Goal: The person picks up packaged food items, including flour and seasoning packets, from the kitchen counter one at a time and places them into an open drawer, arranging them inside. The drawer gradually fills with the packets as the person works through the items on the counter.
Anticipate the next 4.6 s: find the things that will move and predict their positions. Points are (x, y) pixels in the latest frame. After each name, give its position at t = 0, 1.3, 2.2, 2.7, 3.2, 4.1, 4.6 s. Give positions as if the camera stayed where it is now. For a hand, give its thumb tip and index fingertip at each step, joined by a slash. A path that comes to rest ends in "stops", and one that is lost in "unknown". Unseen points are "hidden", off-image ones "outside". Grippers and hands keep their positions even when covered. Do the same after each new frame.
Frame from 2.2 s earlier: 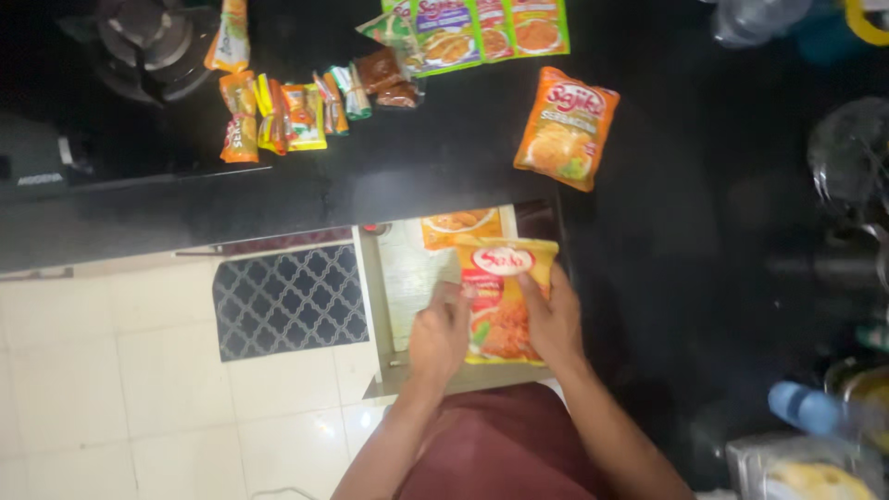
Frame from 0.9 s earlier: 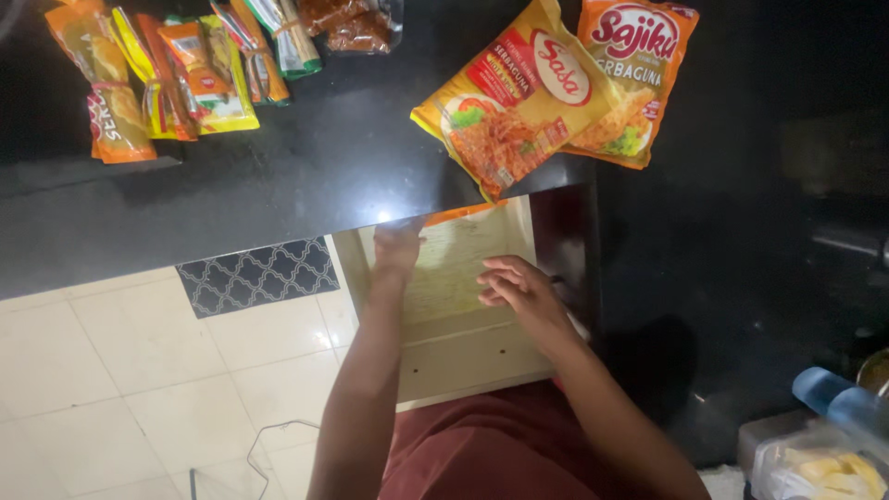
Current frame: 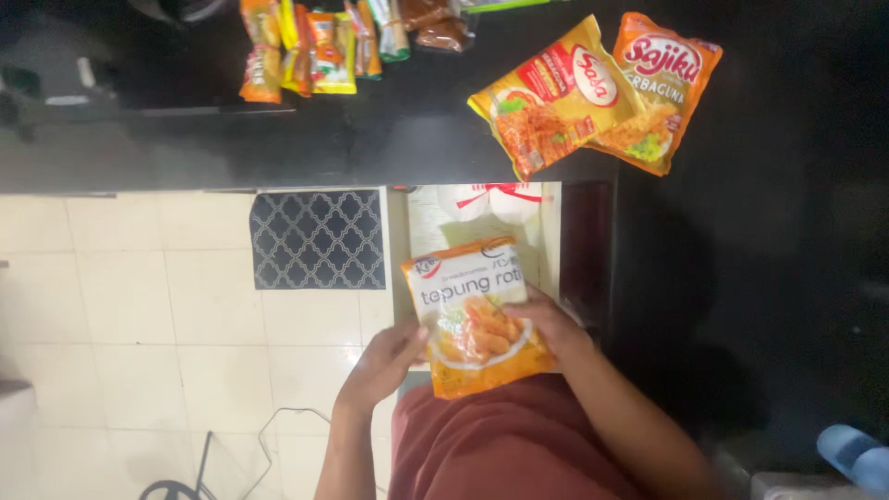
orange and white Kobe breadcrumb packet: (476, 317) (495, 283) (522, 280) (510, 302) (512, 266) (513, 288) (516, 311)
left hand: (428, 340)/(432, 338) (514, 301)/(501, 271) (473, 310)/(465, 293) (501, 323)/(489, 302) (482, 294)/(470, 278) (493, 312)/(479, 290) (511, 326)/(481, 282)
right hand: (506, 313)/(486, 286) (509, 279)/(518, 267) (580, 245)/(589, 224) (520, 302)/(522, 293) (547, 277)/(574, 227) (551, 286)/(551, 246) (515, 312)/(510, 287)

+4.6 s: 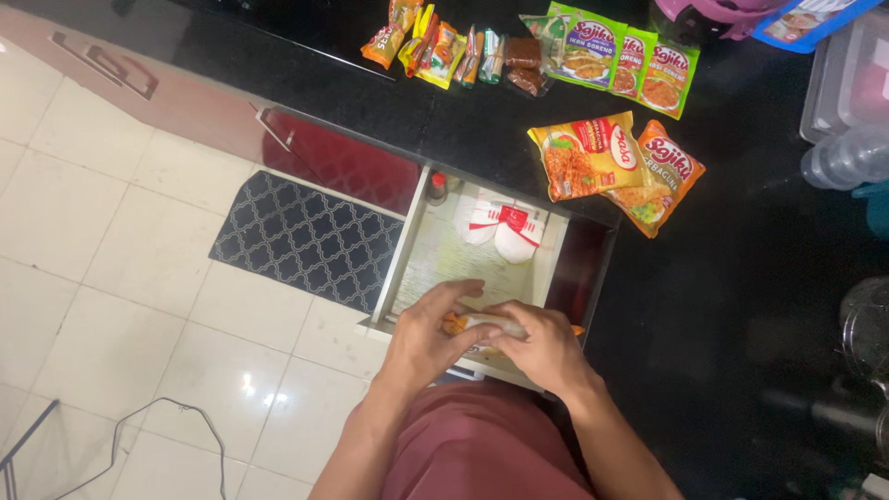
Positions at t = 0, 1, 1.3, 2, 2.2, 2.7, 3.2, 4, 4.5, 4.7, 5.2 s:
orange and white Kobe breadcrumb packet: (493, 329) (498, 321) (505, 317) (497, 330) (488, 353) (447, 372) (453, 351) (510, 298) (476, 293) (462, 313) (479, 320)
left hand: (494, 329)/(479, 285) (475, 329)/(468, 299) (472, 332)/(471, 301) (490, 339)/(507, 317) (478, 360)/(493, 341) (436, 371)/(456, 365) (439, 347)/(451, 342) (454, 279)/(457, 276) (449, 331)/(449, 309) (440, 332)/(437, 325) (469, 312)/(468, 298)
right hand: (488, 334)/(491, 310) (521, 321)/(530, 302) (535, 311)/(542, 293) (491, 338)/(525, 305) (482, 348)/(497, 345) (443, 375)/(459, 374) (449, 357)/(466, 357) (563, 329)/(611, 295) (495, 317)/(495, 293) (484, 321)/(479, 300) (493, 358)/(495, 328)

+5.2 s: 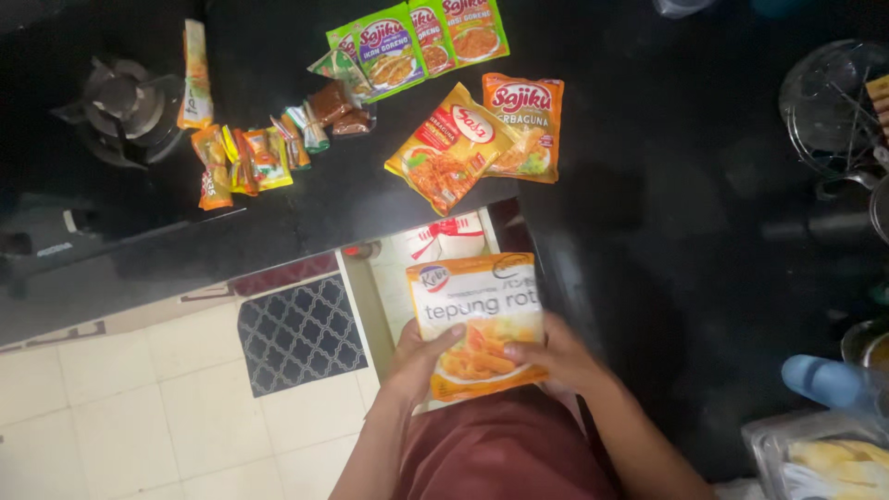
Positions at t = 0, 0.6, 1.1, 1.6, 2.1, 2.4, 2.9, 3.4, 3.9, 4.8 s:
orange and white Kobe breadcrumb packet: (478, 325) (476, 315) (483, 320) (482, 319) (474, 323) (485, 312) (470, 312) (467, 338) (448, 342) (445, 332)
left hand: (463, 326)/(459, 310) (464, 329)/(457, 308) (474, 333)/(467, 313) (466, 325)/(456, 307) (461, 333)/(450, 314) (461, 344)/(454, 321) (453, 319)/(450, 296) (431, 320)/(441, 300) (438, 341)/(445, 335) (405, 349)/(404, 319)
right hand: (509, 352)/(497, 320) (502, 325)/(499, 293) (505, 329)/(503, 299) (503, 324)/(503, 295) (498, 331)/(497, 299) (507, 314)/(504, 285) (496, 294)/(488, 278) (490, 352)/(499, 301) (471, 363)/(482, 328) (475, 319)/(486, 310)

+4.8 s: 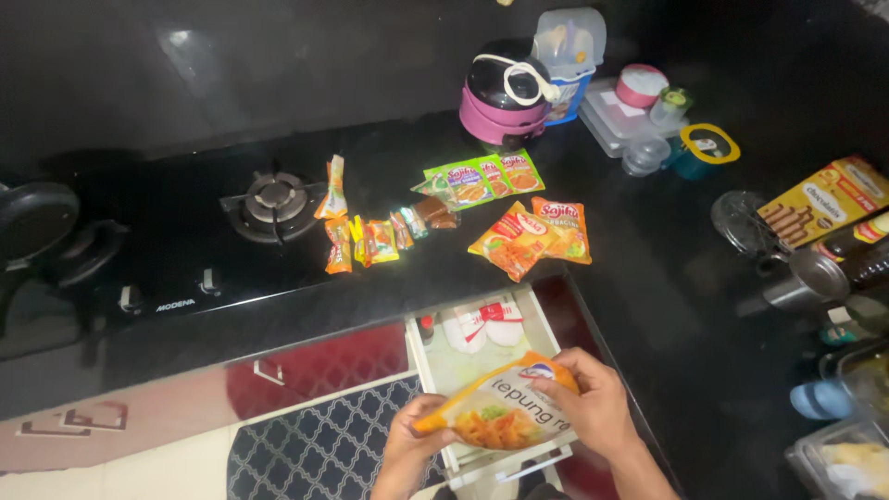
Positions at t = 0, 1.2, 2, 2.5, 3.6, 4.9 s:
orange and white Kobe breadcrumb packet: (503, 406) (524, 381) (528, 384) (552, 391) (504, 412) (521, 438)
left hand: (459, 433)/(455, 403) (523, 405)/(506, 378) (530, 394)/(508, 372) (550, 402)/(533, 388) (506, 421)/(497, 404) (490, 437)/(478, 405)
right hand: (536, 382)/(544, 374) (540, 377)/(545, 364) (541, 393)/(541, 377) (560, 373)/(557, 369) (516, 417)/(510, 391) (546, 423)/(540, 413)

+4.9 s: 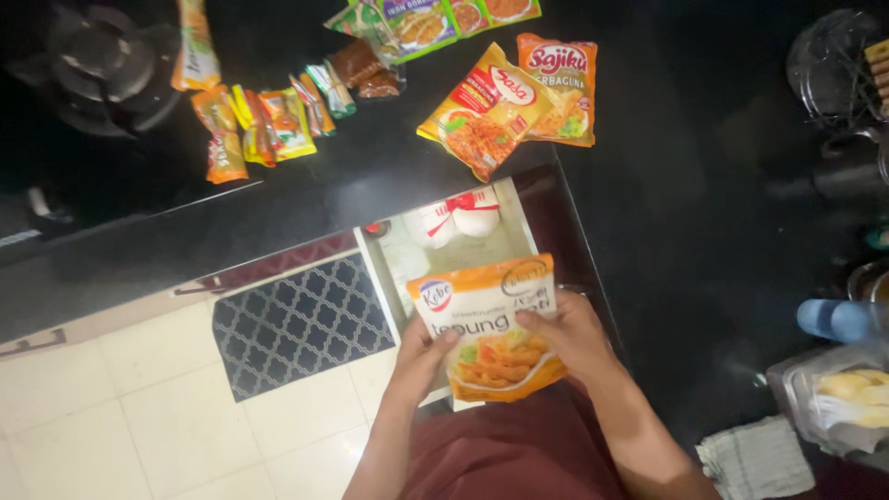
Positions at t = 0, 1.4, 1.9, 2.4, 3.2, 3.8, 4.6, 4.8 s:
orange and white Kobe breadcrumb packet: (490, 329) (460, 264) (454, 261) (456, 262) (436, 263) (448, 253) stops
left hand: (457, 328)/(447, 293) (414, 235)/(401, 230) (409, 226)/(391, 219) (405, 250)/(407, 251) (389, 215)/(388, 209) (418, 244)/(423, 245) (425, 246)/(430, 251) (424, 243)/(428, 253)
right hand: (518, 316)/(512, 303) (501, 244)/(486, 236) (497, 222)/(485, 216) (471, 246)/(472, 243) (465, 220)/(466, 217) (498, 207)/(488, 215) (500, 213)/(489, 217) (500, 206)/(491, 207)

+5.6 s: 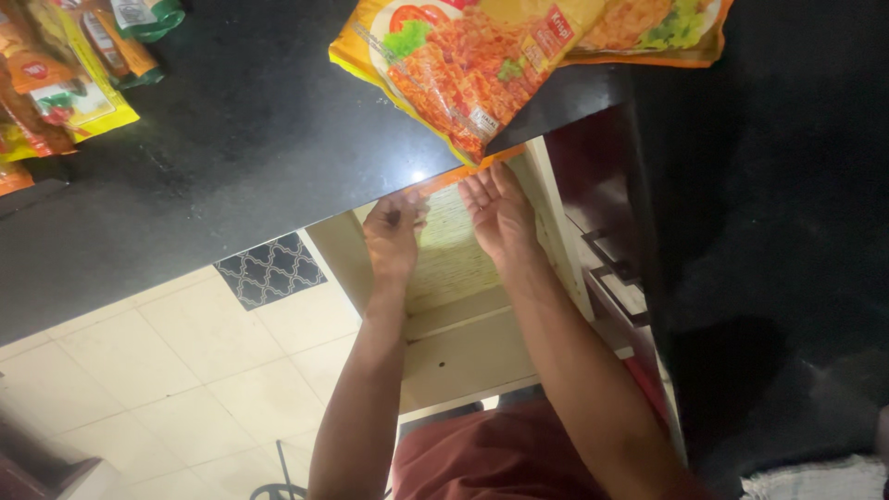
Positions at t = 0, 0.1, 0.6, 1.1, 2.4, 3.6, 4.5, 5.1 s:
orange and white Kobe breadcrumb packet: (456, 175) (455, 175) (466, 184) (468, 187) (472, 193) (431, 248) (418, 240) (475, 218)
left hand: (418, 170)/(424, 172) (415, 169)/(421, 172) (425, 191)/(429, 198) (433, 205)/(434, 196) (425, 166)/(424, 167) (416, 261)/(400, 224) (360, 250)/(363, 205) (413, 184)/(412, 171)
right hand: (494, 131)/(484, 127) (493, 127)/(483, 123) (508, 153)/(507, 162) (493, 174)/(503, 184) (514, 169)/(506, 177) (471, 231)/(484, 178) (486, 267)/(463, 221) (504, 259)/(508, 221)

